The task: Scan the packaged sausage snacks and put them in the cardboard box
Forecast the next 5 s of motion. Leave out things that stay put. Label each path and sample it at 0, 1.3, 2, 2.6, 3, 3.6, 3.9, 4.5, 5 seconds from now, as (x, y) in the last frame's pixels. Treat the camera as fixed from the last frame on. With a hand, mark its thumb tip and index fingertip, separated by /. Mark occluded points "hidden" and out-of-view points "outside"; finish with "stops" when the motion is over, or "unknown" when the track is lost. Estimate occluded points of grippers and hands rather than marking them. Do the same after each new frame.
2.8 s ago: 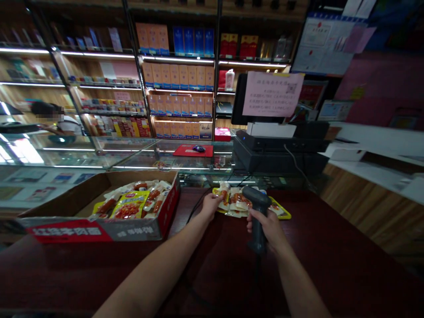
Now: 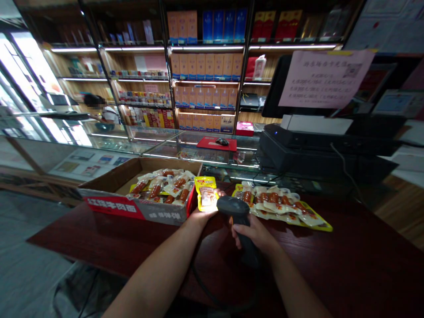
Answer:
black barcode scanner: (241, 226) (278, 213) (280, 220) (245, 211) (248, 215) stops
white-wrapped sausage snack: hidden hidden hidden hidden (177, 184) (202, 160) (211, 190) stops
right hand: (233, 226)/(232, 224) (269, 204)/(269, 208) (268, 210)/(269, 219) (237, 206)/(237, 209) (240, 212)/(238, 210) (243, 211)/(240, 208) (245, 209)/(243, 209) (242, 210)/(241, 210) (244, 206)/(243, 210)

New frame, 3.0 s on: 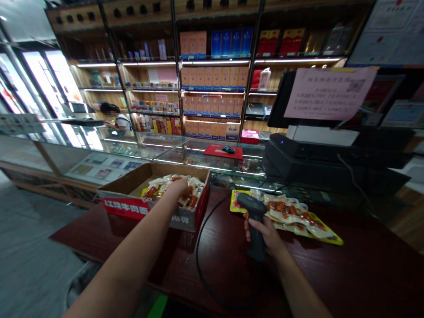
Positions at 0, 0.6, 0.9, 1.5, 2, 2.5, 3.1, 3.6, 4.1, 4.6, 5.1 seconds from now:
black barcode scanner: (255, 223) (256, 222) (258, 220) (257, 223) (258, 222) (304, 224) (301, 230) (263, 216) (256, 220) (259, 220) (254, 227)
white-wrapped sausage snack: (186, 189) (212, 167) (219, 196) (222, 198) (219, 197) (239, 199) (263, 202) hidden hidden hidden hidden
white-wrapped sausage snack: hidden hidden hidden hidden hidden hidden hidden hidden (187, 179) (216, 184) (215, 191)
left hand: (196, 183)/(190, 183) (213, 177)/(210, 170) (222, 204)/(220, 198) stops
right hand: (248, 219)/(246, 217) (250, 218)/(247, 215) (252, 216)/(250, 216) (249, 217)/(248, 217) (251, 213)/(251, 218) (293, 213)/(292, 217) (290, 217)/(289, 222) (254, 207)/(255, 211) (249, 213)/(249, 216) (252, 215)/(250, 217) (245, 219)/(245, 219)

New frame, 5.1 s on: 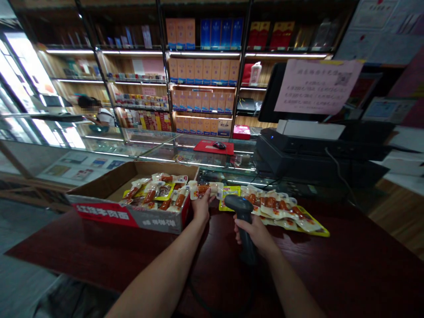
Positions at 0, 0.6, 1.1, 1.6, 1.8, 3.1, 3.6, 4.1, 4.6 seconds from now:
black barcode scanner: (244, 226) (244, 226) (246, 224) (288, 221) (300, 226) (245, 223) (246, 224) (251, 224) (251, 224)
white-wrapped sausage snack: (204, 190) (204, 190) (208, 191) (251, 191) (259, 193) hidden hidden hidden hidden
white-wrapped sausage snack: hidden hidden hidden hidden hidden (152, 191) (158, 180) (205, 194) (211, 201)
left hand: (209, 189)/(202, 187) (210, 190)/(202, 187) (212, 190)/(208, 190) (259, 195)/(253, 191) (261, 197)/(257, 190) (167, 185)/(160, 185) (166, 178)/(164, 175) (208, 174)/(211, 183) (219, 201)/(210, 189)
right hand: (235, 219)/(235, 218) (235, 218)/(235, 221) (237, 216)/(237, 217) (276, 209)/(276, 211) (288, 214)/(287, 217) (234, 214)/(237, 218) (236, 216)/(238, 221) (242, 216)/(242, 217) (242, 216)/(241, 216)

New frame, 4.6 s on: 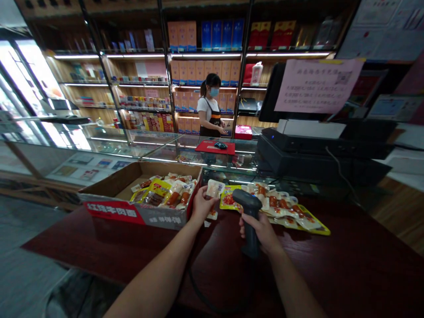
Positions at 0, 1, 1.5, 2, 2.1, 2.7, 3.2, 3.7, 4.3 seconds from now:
black barcode scanner: (250, 221) (250, 221) (285, 222) (283, 221) (279, 221) (244, 220) (246, 222) stops
white-wrapped sausage snack: (212, 200) (214, 201) (240, 191) (242, 192) (242, 193) hidden hidden hidden hidden
white-wrapped sausage snack: hidden hidden hidden hidden hidden (172, 197) (175, 174) (212, 200) (214, 201)
left hand: (219, 199)/(211, 188) (219, 198)/(212, 193) (239, 187)/(238, 185) (240, 192)/(241, 188) (239, 190)/(240, 187) (175, 201)/(172, 194) (183, 176)/(176, 173) (218, 204)/(214, 197) (218, 204)/(214, 198)
right hand: (241, 214)/(241, 214) (242, 213)/(242, 216) (275, 210)/(274, 212) (273, 210)/(271, 212) (268, 210)/(268, 213) (235, 211)/(236, 214) (237, 215)/(237, 214) stops

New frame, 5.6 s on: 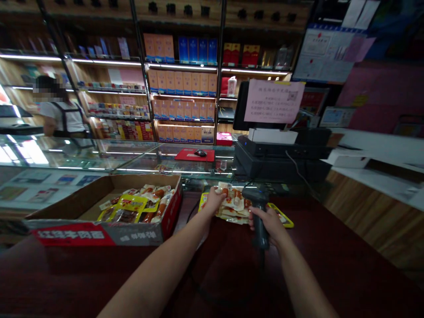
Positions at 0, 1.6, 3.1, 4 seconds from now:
black barcode scanner: (258, 215) (224, 221) (221, 224) (256, 216)
white-wrapped sausage snack: hidden hidden (193, 205) (211, 197)
right hand: (248, 206)/(251, 212) (215, 216)/(217, 216) (213, 219)/(215, 221) (246, 207)/(248, 213)

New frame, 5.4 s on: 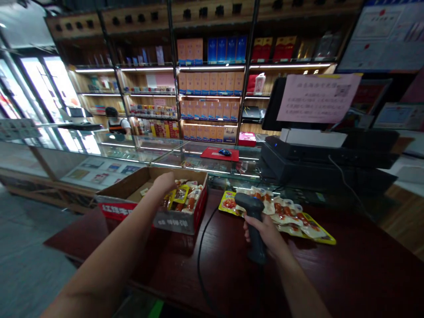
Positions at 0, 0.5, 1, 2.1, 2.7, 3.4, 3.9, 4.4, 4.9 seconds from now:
black barcode scanner: (254, 224) (248, 223) (255, 222) (247, 236) (262, 220) (266, 221) (250, 219) (249, 221) (252, 224)
yellow packet of dark snack: (166, 196) (193, 199) (223, 202) (217, 200) (229, 198) (237, 201) (228, 203) stops
yellow packet of dark snack: (180, 193) (180, 193) (180, 193) (180, 193) (180, 193) (180, 193) (178, 193) (197, 193) (219, 193)
right hand: (243, 216)/(245, 218) (240, 216)/(240, 217) (247, 216)/(247, 216) (236, 227)/(239, 230) (253, 210)/(254, 216) (257, 211)/(258, 219) (242, 211)/(242, 215) (240, 213)/(241, 216) (244, 217)/(242, 216)

